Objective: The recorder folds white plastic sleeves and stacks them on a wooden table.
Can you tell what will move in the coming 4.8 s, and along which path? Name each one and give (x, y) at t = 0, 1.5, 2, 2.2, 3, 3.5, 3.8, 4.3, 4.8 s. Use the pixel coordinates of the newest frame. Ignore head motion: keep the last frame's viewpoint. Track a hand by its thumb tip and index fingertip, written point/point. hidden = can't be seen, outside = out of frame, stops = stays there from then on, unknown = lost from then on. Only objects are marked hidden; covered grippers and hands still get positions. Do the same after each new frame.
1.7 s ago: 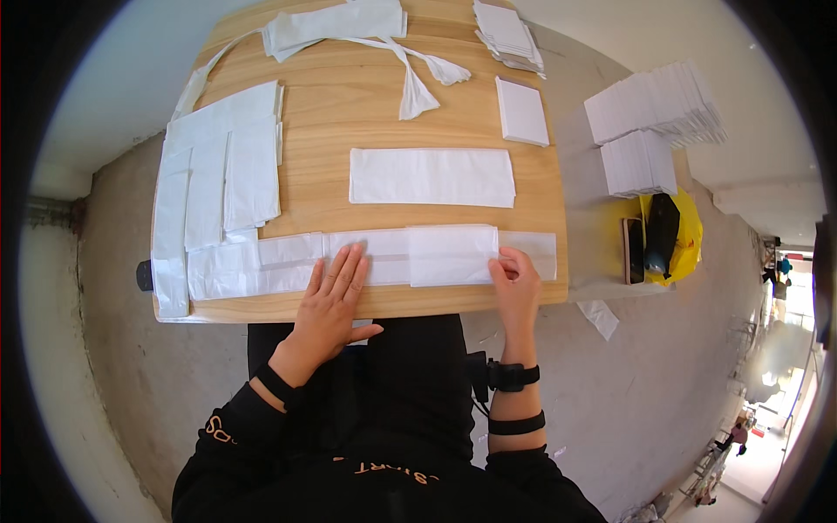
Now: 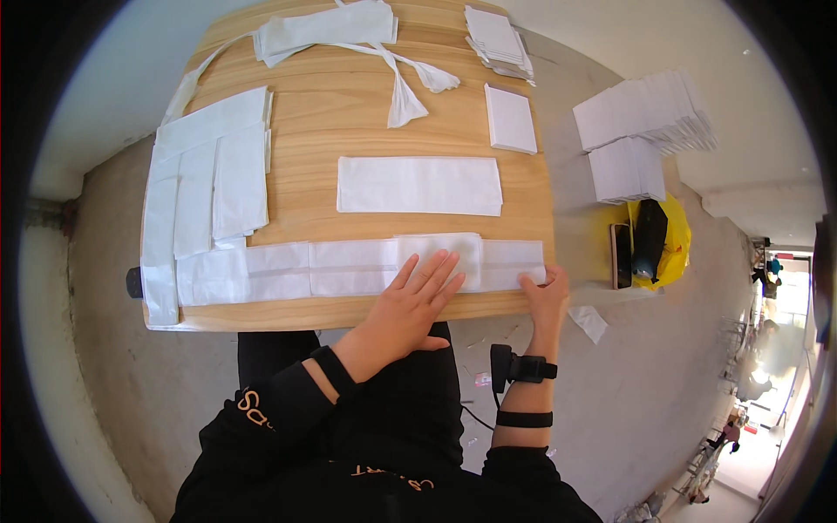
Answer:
white plastic sleeve: (327, 267) (327, 267) (327, 267) (327, 267) (327, 267) (318, 262) (320, 259) (331, 241) (449, 242)
white plastic sleeve: (511, 264) (442, 263) (441, 263) (443, 261) (443, 261) (443, 261) (443, 261) (443, 261) hidden
left hand: (442, 345)/(456, 274) (425, 280)/(410, 259) (418, 293)/(407, 245) (437, 328)/(440, 263) (431, 323)/(419, 261) (196, 283)/(177, 279) (195, 284)/(187, 280) (287, 275)/(250, 233) (369, 302)/(321, 238)
right hand: (522, 277)/(544, 267) (476, 272)/(480, 255) (470, 271)/(477, 252) (472, 271)/(477, 252) (476, 265)/(477, 250) (474, 280)/(475, 267) (473, 279)/(474, 264) (312, 315)/(325, 252) (497, 245)/(509, 224)

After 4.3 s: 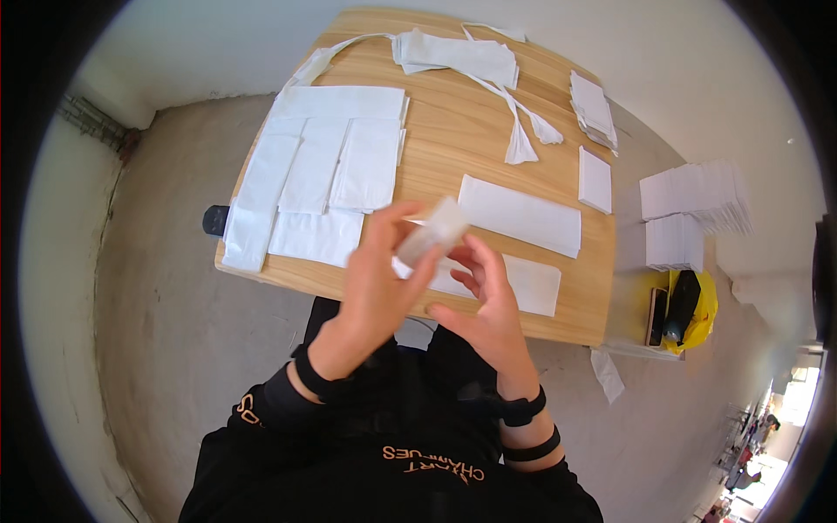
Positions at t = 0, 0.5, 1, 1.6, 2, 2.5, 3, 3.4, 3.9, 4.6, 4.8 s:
white plastic sleeve: (438, 242) (531, 272) (532, 287) (523, 293) (514, 286) (506, 283) (531, 285) (535, 287) (533, 288) (542, 288) (542, 288)
left hand: (430, 252)/(411, 206) (465, 301)/(449, 234) (460, 293)/(468, 282) (466, 296)/(471, 288) (464, 294)/(469, 286) (434, 280)/(432, 274) (499, 299)/(495, 290) (515, 321)/(517, 311) (478, 322)/(491, 290) unknown
right hand: (437, 293)/(463, 244) (581, 277)/(590, 264) (589, 294)/(599, 285) (593, 316)/(604, 312) (530, 294)/(532, 277) (502, 297)/(511, 268) (505, 293)/(519, 267) (533, 290)/(545, 276) (544, 288)/(558, 273) (570, 310)/(585, 295) (575, 311)/(588, 297)

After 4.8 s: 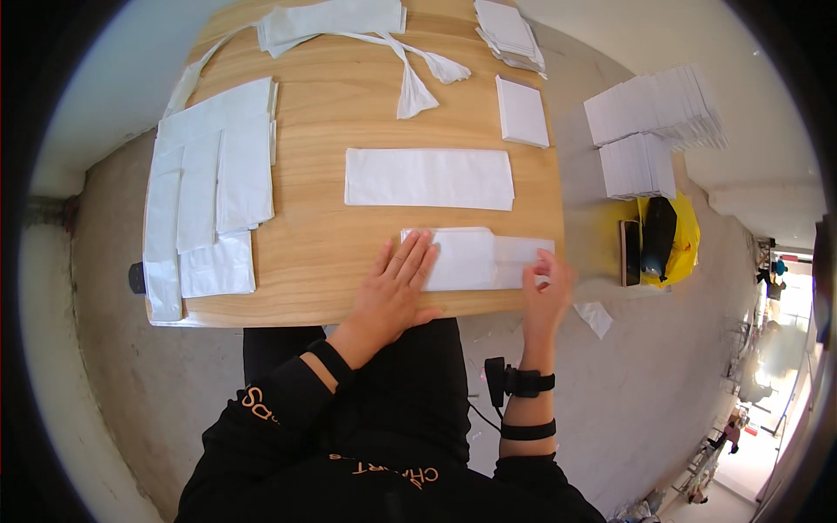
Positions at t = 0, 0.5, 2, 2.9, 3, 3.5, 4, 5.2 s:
white plastic sleeve: (429, 178) (429, 178) (423, 184) (384, 247) (383, 248) (399, 256) stops
left hand: (438, 311)/(431, 246) (432, 294)/(427, 236) (342, 204)/(351, 195) (448, 251)/(446, 238) (440, 251)/(438, 242) (323, 257)/(331, 252) (316, 267)/(324, 260) (320, 264)/(326, 258)
right hand: (524, 271)/(537, 252) (507, 233)/(509, 217) (517, 198)/(518, 196) (465, 249)/(487, 221) (463, 249)/(483, 223) (483, 275)/(486, 259) (475, 273)/(496, 243) (489, 273)/(505, 253)

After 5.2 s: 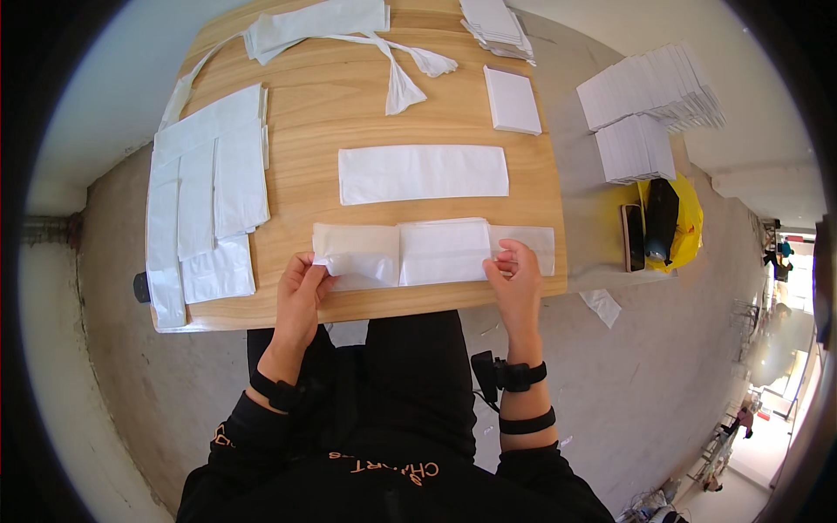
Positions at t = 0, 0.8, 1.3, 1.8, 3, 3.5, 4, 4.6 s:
white plastic sleeve: (526, 245) (518, 248) (450, 250) (446, 251) hidden hidden hidden hidden
white plastic sleeve: (399, 254) (400, 253) (385, 254) (383, 255) (403, 254) (421, 247) (456, 246) (462, 253)
left hand: (319, 263)/(324, 257) (320, 262)/(326, 257) (319, 262)/(325, 258) (319, 262)/(325, 257) (376, 299)/(349, 242) (368, 292)/(333, 234) (351, 279)/(344, 268) (383, 286)/(385, 277)
right hand: (489, 264)/(503, 243) (532, 254)/(540, 248) (442, 276)/(448, 265) (482, 255)/(489, 234) (433, 253)/(448, 232) (508, 232)/(485, 220) (565, 238)/(544, 222) (550, 249)/(550, 244)

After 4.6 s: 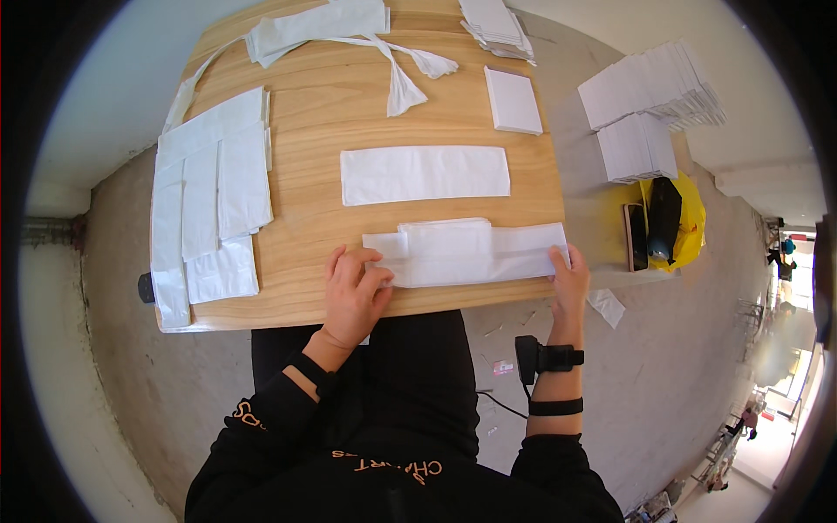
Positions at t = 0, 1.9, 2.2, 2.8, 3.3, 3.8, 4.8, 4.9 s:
white plastic sleeve: (464, 254) (426, 255) (454, 249) (464, 250) stops
left hand: (385, 286)/(387, 277) (342, 288)/(339, 275) (416, 279)/(410, 264) (428, 313)/(434, 267) unknown
right hand: (552, 248)/(553, 244) (415, 272)/(417, 235) (455, 249)/(458, 228) (480, 256)/(499, 230) (497, 262)/(507, 233) (499, 255)/(499, 233) (502, 201)/(503, 184) (500, 198)/(503, 183)

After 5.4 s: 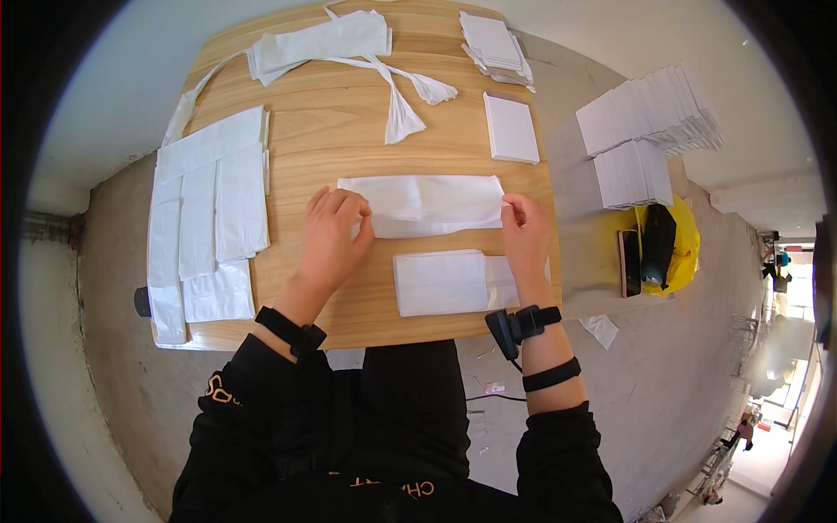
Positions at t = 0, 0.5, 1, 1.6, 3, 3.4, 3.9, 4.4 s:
white plastic sleeve: (425, 209) (408, 226) (382, 273) (368, 294) (383, 281) (392, 278) (387, 278) (362, 283)
left hand: (362, 220)/(361, 215) (332, 231)/(333, 227) (302, 295)/(302, 292) (420, 298)/(419, 276) (303, 287)/(307, 283) (317, 281)/(318, 279) (314, 288)/(316, 283) (255, 315)/(258, 306)
right hand: (505, 208)/(505, 200) (491, 206)/(492, 198) (467, 271)/(469, 261) (441, 288)/(445, 275) (474, 297)/(481, 292) (483, 293)/(488, 294) (469, 289)/(481, 271) (437, 293)/(446, 269)

